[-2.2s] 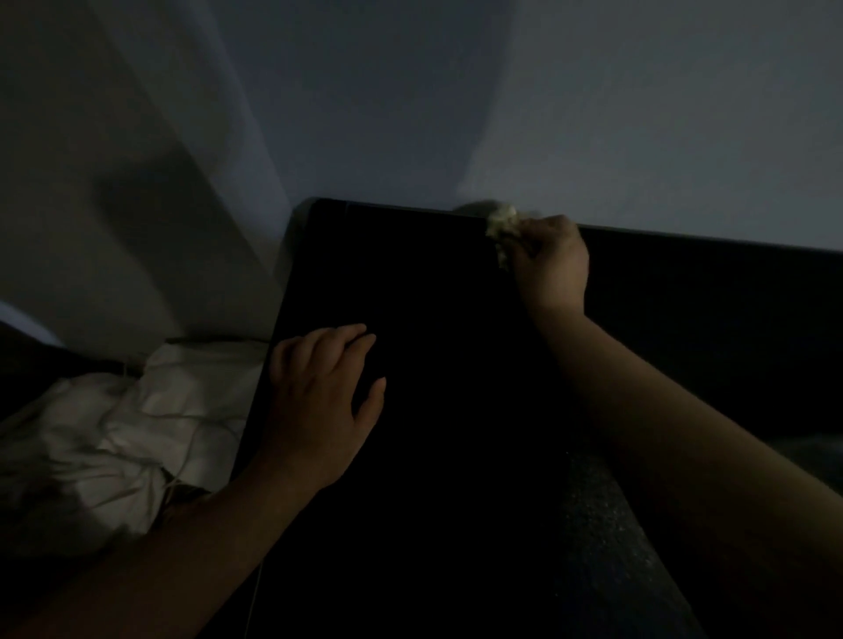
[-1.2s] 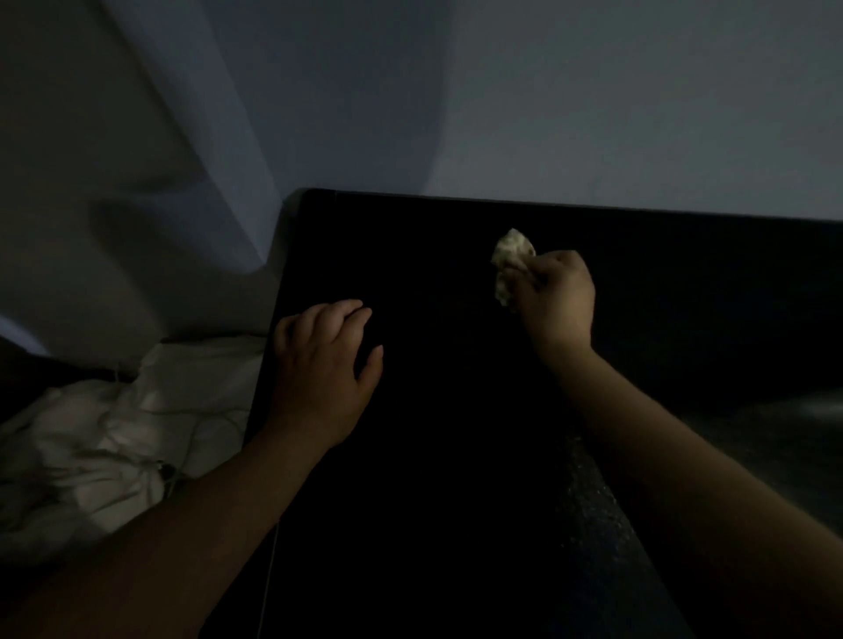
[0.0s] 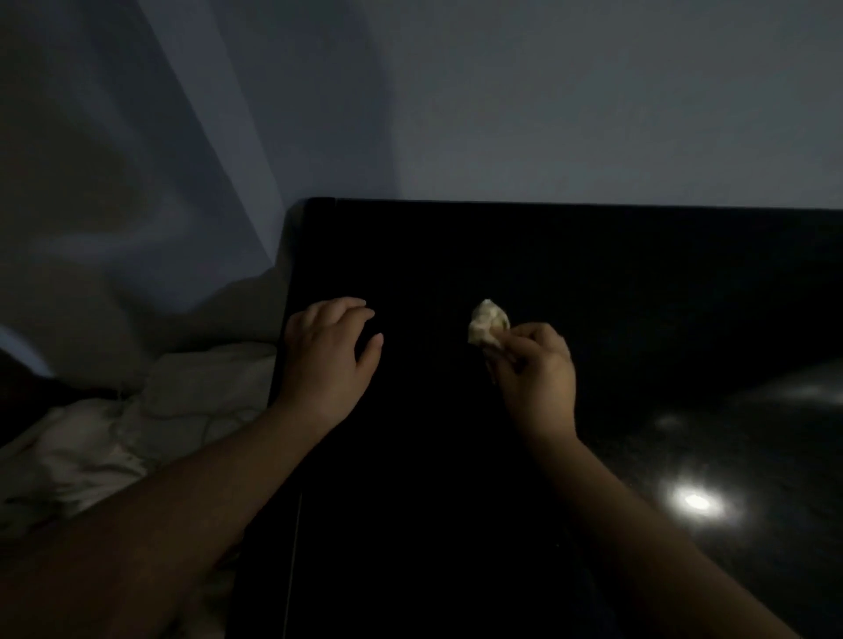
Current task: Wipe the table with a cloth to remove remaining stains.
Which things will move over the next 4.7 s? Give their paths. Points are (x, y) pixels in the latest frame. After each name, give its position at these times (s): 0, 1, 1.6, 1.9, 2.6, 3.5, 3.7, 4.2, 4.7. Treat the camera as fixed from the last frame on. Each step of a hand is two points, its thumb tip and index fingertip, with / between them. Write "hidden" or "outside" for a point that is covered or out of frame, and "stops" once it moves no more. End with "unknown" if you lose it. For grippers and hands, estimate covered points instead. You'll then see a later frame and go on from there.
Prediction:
small checkered cloth: (489, 327) (518, 397) (534, 484) outside outside (465, 267) (450, 213) (383, 251) (389, 282)
left hand: (379, 335)/(370, 318) (353, 444)/(344, 406) (344, 585)/(339, 515) (338, 590)/(331, 521) (335, 595)/(331, 524) (331, 348)/(312, 323) stops
right hand: (490, 351)/(488, 336) (518, 424)/(516, 414) (531, 511)/(530, 488) outside outside (472, 272)/(474, 267) (446, 209)/(450, 223) (390, 268)/(394, 264) (396, 298)/(394, 286)

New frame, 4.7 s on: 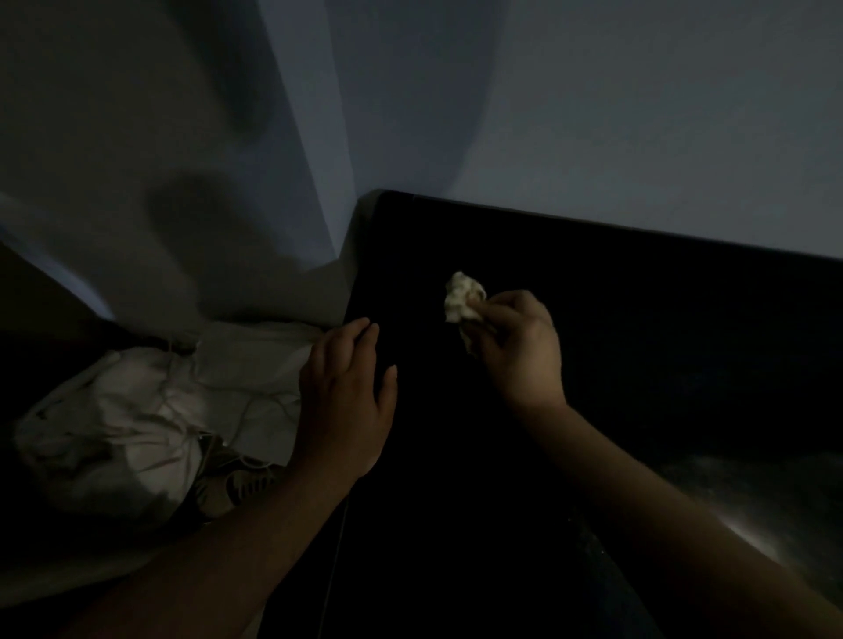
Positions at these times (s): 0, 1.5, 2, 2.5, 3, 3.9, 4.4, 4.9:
small checkered cloth: (462, 302) (499, 390) (511, 474) (509, 576) outside (486, 499) (474, 238) (418, 230)
left hand: (392, 363)/(376, 328) (353, 488)/(341, 428) (350, 487)/(339, 434) outside/(317, 555) outside/(302, 566) (307, 560)/(310, 491) (351, 375)/(340, 334) (354, 375)/(340, 333)
right hand: (468, 321)/(467, 306) (500, 420)/(500, 409) (513, 499)/(512, 474) (511, 623)/(509, 584) outside (497, 520)/(494, 498) (468, 217)/(472, 243) (423, 244)/(428, 246)

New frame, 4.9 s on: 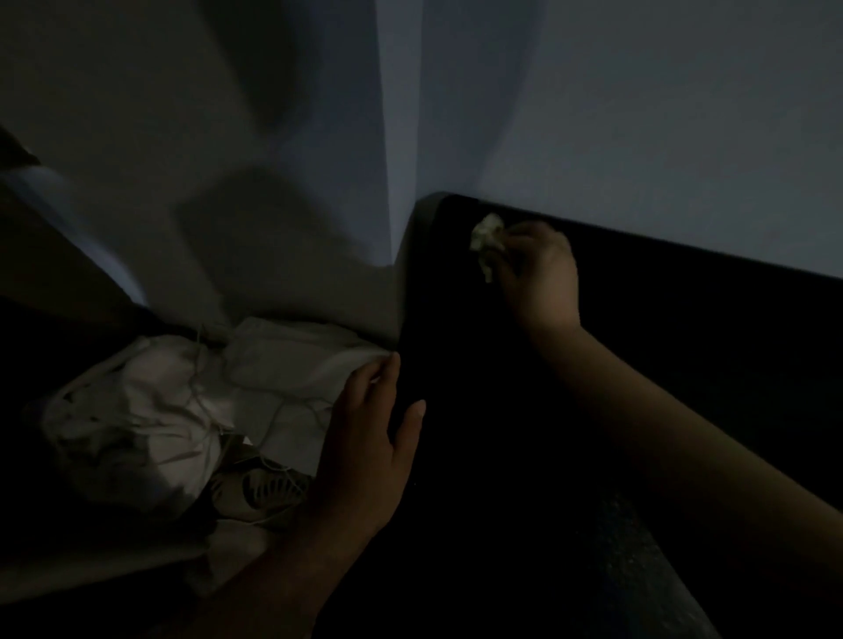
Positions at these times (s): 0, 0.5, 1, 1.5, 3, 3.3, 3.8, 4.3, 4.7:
small checkered cloth: (486, 240) (466, 229) (505, 270) (542, 301) (544, 418) (412, 518) outside outside outside
left hand: (419, 398)/(398, 347) (420, 396)/(401, 349) (418, 397)/(398, 350) (410, 405)/(397, 365) (338, 605)/(342, 537) (332, 612)/(341, 550) outside/(259, 635) outside outside
right hand: (491, 255)/(495, 257) (472, 246)/(475, 248) (510, 294)/(507, 284) (542, 312)/(535, 323) (545, 437)/(539, 421) (421, 553)/(415, 513) outside outside outside

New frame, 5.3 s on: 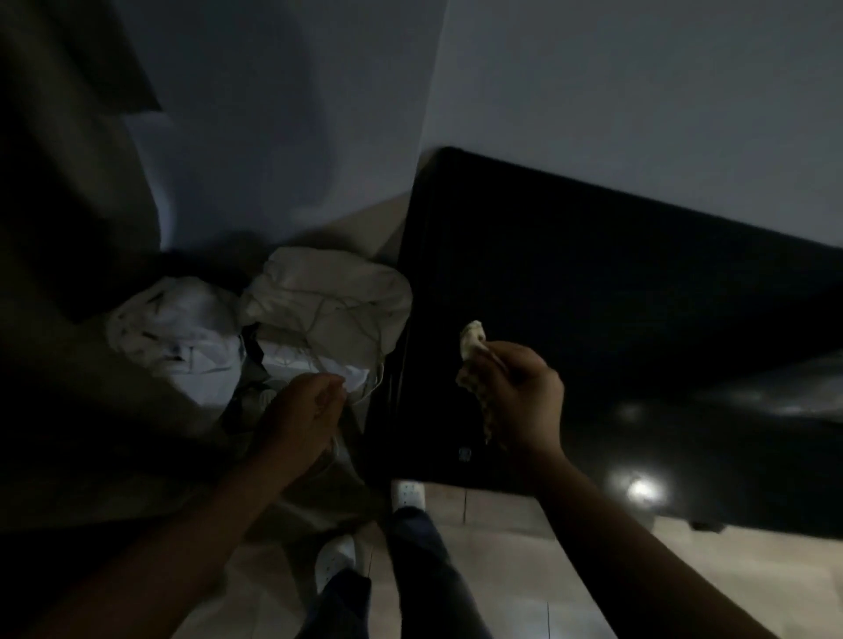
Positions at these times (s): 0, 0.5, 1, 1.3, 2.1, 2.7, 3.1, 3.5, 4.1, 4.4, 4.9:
small checkered cloth: (473, 358) (458, 174) (433, 154) (419, 209) (430, 248) (407, 353) (388, 431) (446, 349) (424, 490) (432, 364) (461, 557)
left hand: (340, 388)/(342, 381) (361, 280)/(360, 275) (374, 261)/(372, 256) (373, 269)/(370, 266) (344, 319)/(344, 315) (323, 390)/(327, 390) (316, 438)/(319, 434) (311, 451)/(312, 446) (327, 444)/(329, 434) (325, 455)/(329, 449) (324, 515)/(326, 502)
right hand: (474, 362)/(473, 351) (459, 168)/(457, 180) (440, 163)/(437, 162) (426, 211)/(424, 206) (428, 248)/(432, 255) (420, 363)/(415, 354) (398, 454)/(393, 431) (452, 357)/(455, 348) (432, 500)/(425, 496) (445, 365)/(444, 359) (467, 541)/(456, 537)

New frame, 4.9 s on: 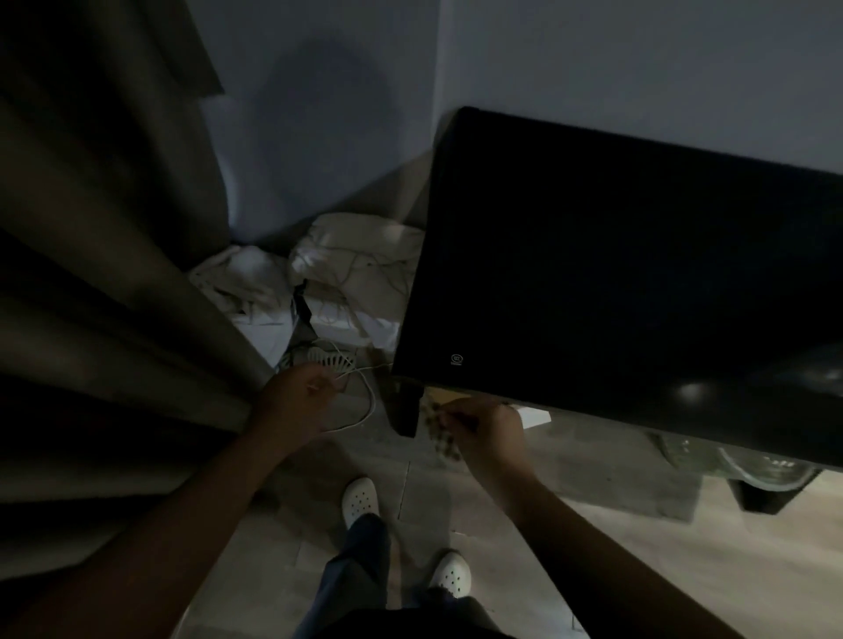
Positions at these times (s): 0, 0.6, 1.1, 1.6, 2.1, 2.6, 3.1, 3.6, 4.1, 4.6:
small checkered cloth: (441, 428) (718, 422) outside outside outside outside outside outside outside outside
left hand: (330, 383)/(334, 378) (526, 352)/(533, 341) outside outside outside outside outside outside outside outside
right hand: (446, 416)/(438, 414) (747, 417)/(738, 400) outside unknown

